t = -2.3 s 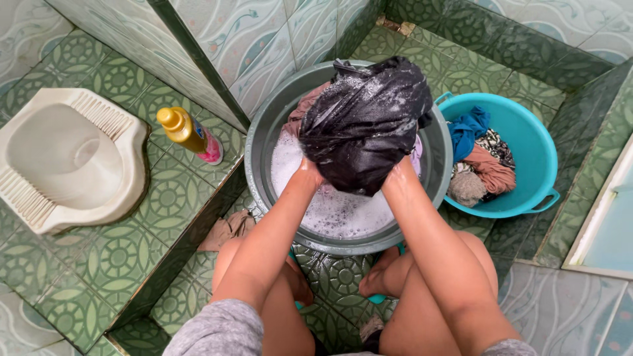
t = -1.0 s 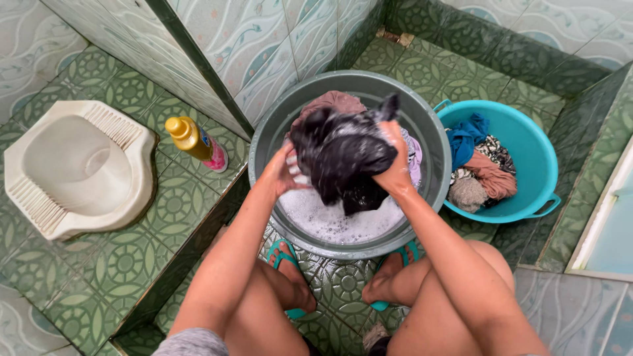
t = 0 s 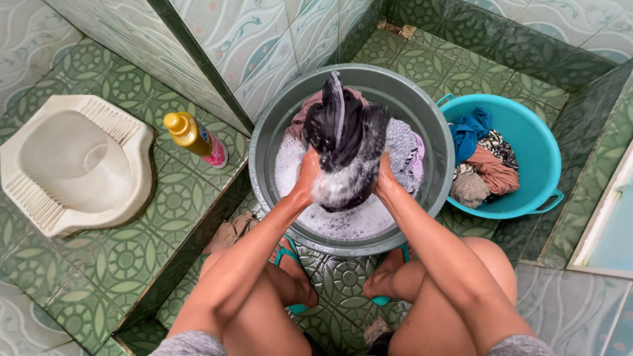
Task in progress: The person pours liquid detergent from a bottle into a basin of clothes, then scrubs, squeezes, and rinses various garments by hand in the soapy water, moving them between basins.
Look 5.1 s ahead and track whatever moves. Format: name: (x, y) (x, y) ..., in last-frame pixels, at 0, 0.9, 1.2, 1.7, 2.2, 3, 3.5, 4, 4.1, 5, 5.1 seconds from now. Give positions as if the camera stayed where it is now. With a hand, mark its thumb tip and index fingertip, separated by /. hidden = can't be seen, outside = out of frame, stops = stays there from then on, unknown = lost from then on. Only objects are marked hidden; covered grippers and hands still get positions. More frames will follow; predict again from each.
black garment: (344, 143) (394, 151) (496, 149) (494, 164) stops
grey knit garment with black patterned trim: (400, 148) (400, 148) (400, 148) (400, 148) (400, 148) (400, 148) (302, 134) (310, 157) (322, 155) (354, 128) (349, 122)
left hand: (345, 165)/(333, 139) (388, 165)/(392, 150) (496, 129)/(470, 108) (427, 169)/(431, 163) (336, 178)/(341, 171) (297, 179)/(294, 172) (312, 193)/(308, 180) (332, 196)/(320, 172) (334, 190)/(325, 169) (322, 205)/(320, 193) (325, 191)/(324, 176)
right hand: (381, 139)/(356, 139) (430, 138)/(430, 142) (561, 146)/(578, 146) (482, 157)/(480, 154) (388, 158)/(388, 151) (303, 214)/(302, 187) (346, 177)/(346, 160) (367, 180)/(366, 162) (361, 198)/(358, 181) (333, 203)/(336, 187) (336, 196)/(340, 180)

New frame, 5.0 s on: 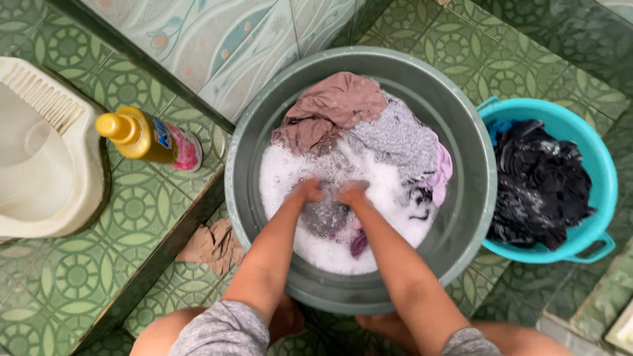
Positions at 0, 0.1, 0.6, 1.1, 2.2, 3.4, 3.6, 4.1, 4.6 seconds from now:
grey knit garment with black patterned trim: (366, 163) (361, 161) (355, 180) (362, 173) (369, 177) (364, 163) (364, 165) (370, 163) (370, 166)
left hand: (319, 204)/(318, 188) (323, 190)/(323, 171) (329, 200)/(312, 156) (303, 171)/(302, 163) (322, 163)/(317, 157) (329, 191)/(351, 173) (326, 201)/(324, 179) (330, 212)/(323, 206) (335, 170)/(350, 175)
right hand: (332, 205)/(337, 185) (336, 200)/(343, 181) (349, 131)/(357, 126) (387, 141)/(406, 115) (360, 171)/(367, 151) (360, 191)/(394, 172) (383, 193)/(395, 180) (367, 217)/(366, 198) (340, 181)/(350, 170)

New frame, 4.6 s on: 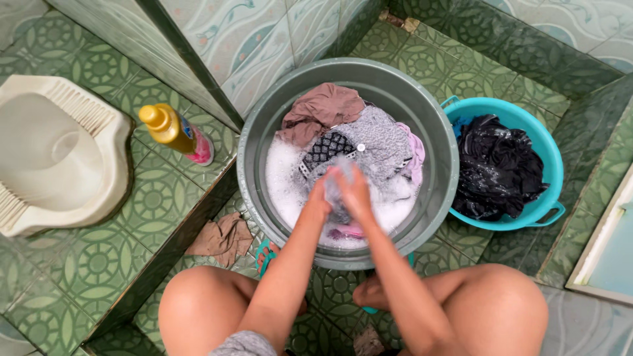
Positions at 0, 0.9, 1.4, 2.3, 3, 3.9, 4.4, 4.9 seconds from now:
grey knit garment with black patterned trim: (361, 156) (353, 159) (360, 156) (354, 162) (356, 171) (348, 166) (348, 168) (343, 175)
left hand: (331, 166)/(344, 171) (332, 172)/(335, 176) (331, 191)/(324, 195) (332, 192)/(342, 196) (323, 197)/(317, 188) (316, 190)/(327, 187) (301, 181)/(318, 184) (311, 187)/(302, 182)
right hand: (337, 167)/(344, 160) (363, 151)/(370, 134) (343, 196)/(344, 187) (336, 181)/(344, 187) (340, 201)/(357, 198) (333, 169)/(340, 172) (307, 200)/(307, 198) (344, 170)/(371, 156)

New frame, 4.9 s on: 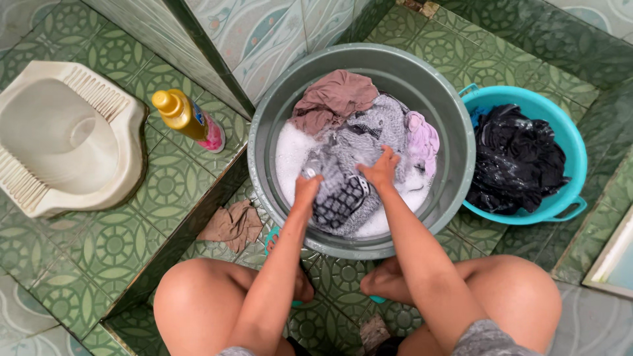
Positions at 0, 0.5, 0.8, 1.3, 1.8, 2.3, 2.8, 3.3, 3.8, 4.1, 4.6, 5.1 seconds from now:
grey knit garment with black patterned trim: (354, 166) (359, 166) (350, 168) (343, 158) (353, 169) (353, 164) (364, 171) (357, 164) (354, 168) (359, 168) (350, 161) (353, 166)
left hand: (322, 177)/(312, 172) (310, 165)/(319, 163) (300, 176)/(310, 168) (270, 141)/(261, 112) (334, 175)/(347, 182) (344, 185)/(339, 175) (333, 165)/(342, 164) (347, 151)/(354, 149) (355, 160)/(350, 157) (348, 155)/(358, 156) (356, 167)/(362, 171) (356, 157)/(358, 158)
right hand: (355, 161)/(384, 147) (309, 207)/(317, 196) (353, 173)/(357, 173) (401, 121)/(396, 96) (354, 172)/(343, 155) (342, 179)/(351, 159) (333, 177)/(339, 171) (375, 158)/(367, 155) (365, 171)/(365, 157) (388, 150)/(384, 153) (358, 150)/(359, 165) (366, 148)/(364, 160)

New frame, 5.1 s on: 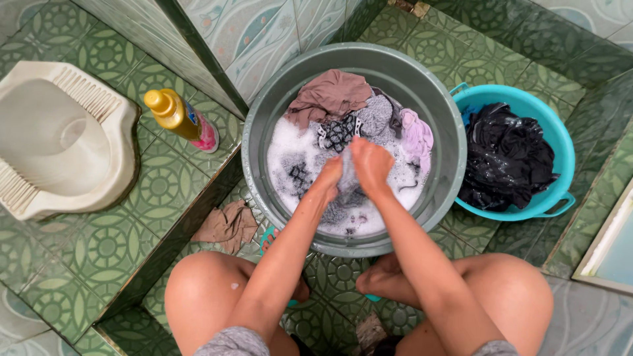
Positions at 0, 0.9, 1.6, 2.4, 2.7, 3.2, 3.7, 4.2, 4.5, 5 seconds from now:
grey knit garment with black patterned trim: (344, 158) (348, 150) (345, 152) (346, 158) (349, 159) (343, 156) (345, 162) (364, 163) (364, 174) (380, 150)
left hand: (347, 150)/(349, 151) (349, 154)/(351, 159) (344, 145)/(350, 152) (339, 173)/(335, 185) (336, 164)/(342, 173) (334, 140)/(345, 146) (322, 161)/(316, 168) (352, 126)/(354, 131) (372, 131)/(371, 133) (351, 155)/(349, 147)
right hand: (355, 139)/(354, 151) (347, 149)/(343, 152) (349, 134)/(348, 148) (349, 179)/(355, 184) (326, 166)/(327, 169) (327, 144)/(329, 155) (353, 159)/(356, 146) (423, 144)/(444, 139) (367, 167)/(366, 126) (424, 79)/(425, 77)

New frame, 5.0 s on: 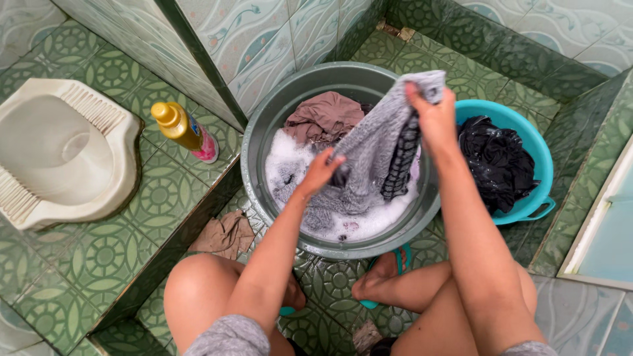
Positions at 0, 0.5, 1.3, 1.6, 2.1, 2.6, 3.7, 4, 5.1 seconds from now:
grey knit garment with black patterned trim: (371, 153) (348, 170) (346, 176) (354, 180) (351, 168) (344, 174) (366, 143) (357, 156) (355, 159)
left hand: (345, 159)/(342, 152) (340, 139)/(351, 146) (340, 150)/(338, 160) (328, 192)/(321, 196) (334, 143)/(345, 154) (339, 147)/(346, 160) (318, 165)/(316, 157) (337, 146)/(332, 147) (340, 147)/(348, 153)
right hand: (408, 85)/(408, 84) (323, 148)/(334, 142) (364, 146)/(360, 126) (337, 206)/(337, 182) (335, 164)/(335, 159) (352, 128)/(356, 134) (416, 71)/(416, 82) (333, 165)/(336, 137) (342, 132)/(346, 139)

